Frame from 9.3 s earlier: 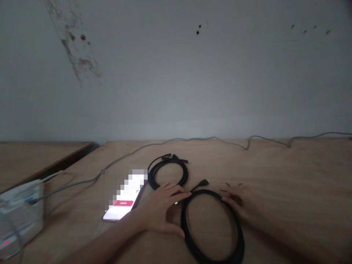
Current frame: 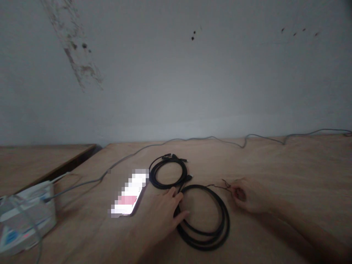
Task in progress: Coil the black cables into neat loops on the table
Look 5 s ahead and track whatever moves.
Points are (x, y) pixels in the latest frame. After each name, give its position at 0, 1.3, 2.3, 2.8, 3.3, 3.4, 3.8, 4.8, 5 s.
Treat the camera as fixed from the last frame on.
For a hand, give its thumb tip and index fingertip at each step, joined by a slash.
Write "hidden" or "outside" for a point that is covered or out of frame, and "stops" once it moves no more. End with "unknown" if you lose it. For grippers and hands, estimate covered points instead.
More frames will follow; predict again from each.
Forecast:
thick black HDMI cable: (202, 217) (200, 223) (213, 223) (214, 224) (201, 215) (202, 215) (206, 215) (202, 212) (196, 208)
left hand: (187, 213)/(183, 202) (179, 198)/(184, 200) (183, 207)/(187, 204) (181, 209)/(190, 198) (170, 214)/(184, 201) (170, 218)/(184, 203) (176, 214)/(187, 205) (174, 223)/(182, 213) (176, 227)/(180, 217)
right hand: (228, 194)/(235, 197) (227, 187)/(228, 193) (228, 201)/(222, 203) (227, 198)/(220, 201) (211, 190)/(204, 191) (210, 185)/(206, 188) (218, 188)/(214, 191) (220, 191)/(215, 194) (214, 190)/(211, 193)

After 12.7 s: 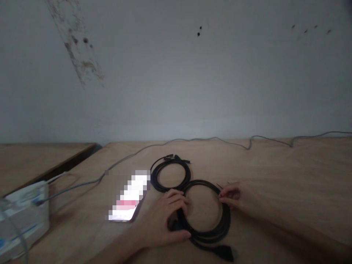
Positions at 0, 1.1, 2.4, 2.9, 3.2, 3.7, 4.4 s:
left hand: (192, 243)/(188, 220) (191, 242)/(186, 221) (188, 238)/(186, 219) stops
right hand: (216, 200)/(219, 203) (220, 194)/(223, 197) (222, 202)/(223, 205) (222, 209)/(225, 207) (225, 210)/(225, 210) (222, 210)/(225, 208) (223, 201)/(222, 204)

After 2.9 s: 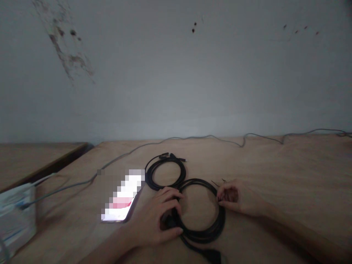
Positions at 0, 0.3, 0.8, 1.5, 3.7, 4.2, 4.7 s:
left hand: (182, 234)/(181, 217) (182, 234)/(182, 218) (182, 234)/(182, 218) (183, 233)/(182, 217) (176, 201)/(173, 197) (176, 206)/(173, 201) (180, 213)/(176, 206)
right hand: (217, 205)/(219, 204) (219, 207)/(219, 206) (216, 206)/(219, 205) (217, 198)/(216, 201) (229, 204)/(217, 200) (227, 197)/(217, 196) (227, 202)/(214, 197)

